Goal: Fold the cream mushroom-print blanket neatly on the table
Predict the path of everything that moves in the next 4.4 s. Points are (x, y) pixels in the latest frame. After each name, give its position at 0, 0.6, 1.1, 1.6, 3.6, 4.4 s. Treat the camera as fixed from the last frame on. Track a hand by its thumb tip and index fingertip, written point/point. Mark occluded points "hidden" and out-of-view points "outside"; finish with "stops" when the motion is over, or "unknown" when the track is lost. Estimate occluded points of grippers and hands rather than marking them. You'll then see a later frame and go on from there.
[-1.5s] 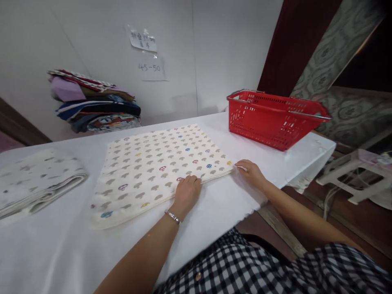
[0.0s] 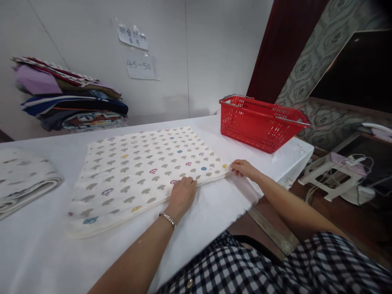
cream mushroom-print blanket: (150, 164) (150, 164) (151, 166) (160, 165) (157, 166) (157, 166)
left hand: (193, 187)/(194, 188) (193, 187)/(195, 188) (193, 188)/(196, 187) (195, 192)/(197, 192) (68, 258)/(93, 236) (97, 221)/(95, 206)
right hand: (230, 167)/(230, 169) (225, 170)/(231, 174) (223, 172)/(230, 172) (227, 172)/(226, 166) (209, 177)/(202, 168) (195, 164)/(193, 158)

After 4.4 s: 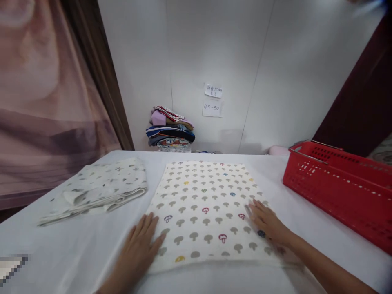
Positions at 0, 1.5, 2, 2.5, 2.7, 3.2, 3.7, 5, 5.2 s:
left hand: (157, 239)/(160, 222) (155, 243)/(157, 221) (154, 242)/(156, 220) (160, 241)/(159, 220) (161, 240)/(159, 221) (164, 238)/(160, 221) (147, 234)/(144, 226) (145, 244)/(154, 229) (145, 244)/(155, 230)
right hand: (251, 217)/(248, 205) (227, 171)/(228, 167) (237, 171)/(239, 169) (234, 177)/(235, 172) (234, 184)/(233, 179) (234, 208)/(230, 198) (234, 215)/(230, 203) (164, 170)/(171, 170) (168, 171)/(172, 167)

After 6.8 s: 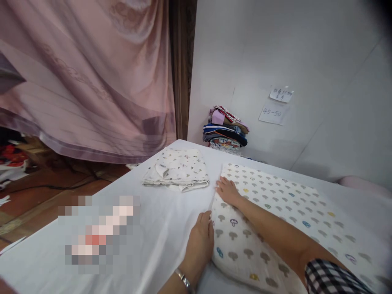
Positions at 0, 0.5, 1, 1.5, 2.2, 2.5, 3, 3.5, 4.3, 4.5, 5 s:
cream mushroom-print blanket: (273, 214) (278, 222) (280, 220) (276, 218) (273, 215) (277, 218) (280, 219) stops
left hand: (209, 223)/(214, 214) (209, 222)/(211, 212) (211, 219)/(209, 209) (214, 218)/(209, 209) (223, 229)/(206, 214) (223, 232)/(209, 219) (217, 235)/(208, 218) (222, 232)/(206, 217) (235, 227)/(227, 211) (236, 223)/(227, 205) (218, 202)/(213, 199)
right hand: (217, 186)/(216, 182) (214, 215)/(214, 200) (226, 264)/(220, 236) outside outside outside outside outside (329, 271)/(314, 245) (309, 257)/(299, 234) (309, 258)/(299, 236)

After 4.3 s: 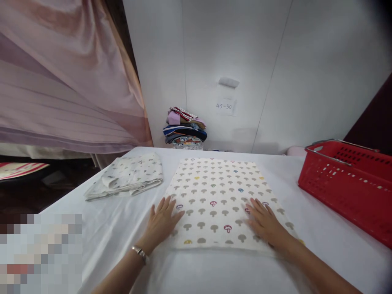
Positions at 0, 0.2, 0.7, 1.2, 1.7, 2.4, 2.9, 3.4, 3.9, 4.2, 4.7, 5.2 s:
left hand: (180, 213)/(177, 202) (183, 209)/(178, 197) (166, 197)/(165, 196) (165, 197)/(165, 196) (167, 197)/(168, 197) (163, 195)/(165, 197) (164, 197)/(165, 198) (172, 197)/(169, 195) (164, 193)/(164, 200) (166, 195)/(166, 200) (160, 199)/(163, 196) (163, 199)/(166, 201)
right hand: (247, 220)/(244, 206) (239, 216)/(236, 202) (241, 217)/(238, 204) (241, 217)/(238, 204) (242, 217)/(238, 204) (242, 216)/(239, 204) (243, 216)/(239, 204) (243, 216)/(239, 204) (243, 216)/(239, 204) (243, 216)/(240, 204) (232, 191)/(233, 183) (226, 184)/(228, 178)

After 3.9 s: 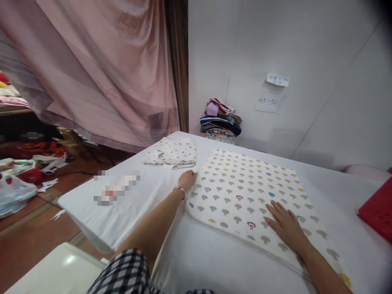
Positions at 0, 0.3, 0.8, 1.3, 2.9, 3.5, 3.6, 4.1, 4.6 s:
left hand: (196, 173)/(195, 179) (197, 175)/(196, 179) (192, 177)/(194, 175) (194, 177)/(196, 180) (197, 179)/(197, 181) (197, 179)/(198, 181) (197, 179)/(198, 181) (196, 178)/(198, 180) (201, 178)/(203, 180)
right hand: (268, 219)/(266, 206) (269, 219)/(266, 207) (260, 191)/(263, 184) (254, 182)/(258, 177) (235, 165)/(235, 164) (201, 170)/(203, 173) (201, 169)/(204, 172) (207, 170)/(208, 170) (203, 171)/(205, 172)

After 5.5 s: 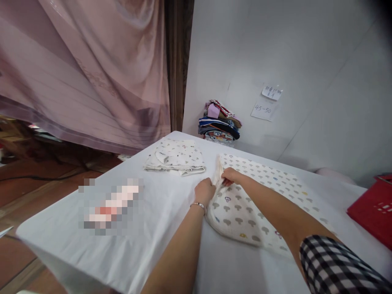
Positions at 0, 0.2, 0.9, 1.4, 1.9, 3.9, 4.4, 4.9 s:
cream mushroom-print blanket: (260, 198) (260, 198) (262, 197) (266, 196) (269, 198) (300, 216) (317, 137) (261, 170)
right hand: (221, 180)/(221, 179) (221, 179)/(221, 179) (225, 201)/(222, 192) (211, 217)/(217, 191) (207, 218)/(213, 201) unknown

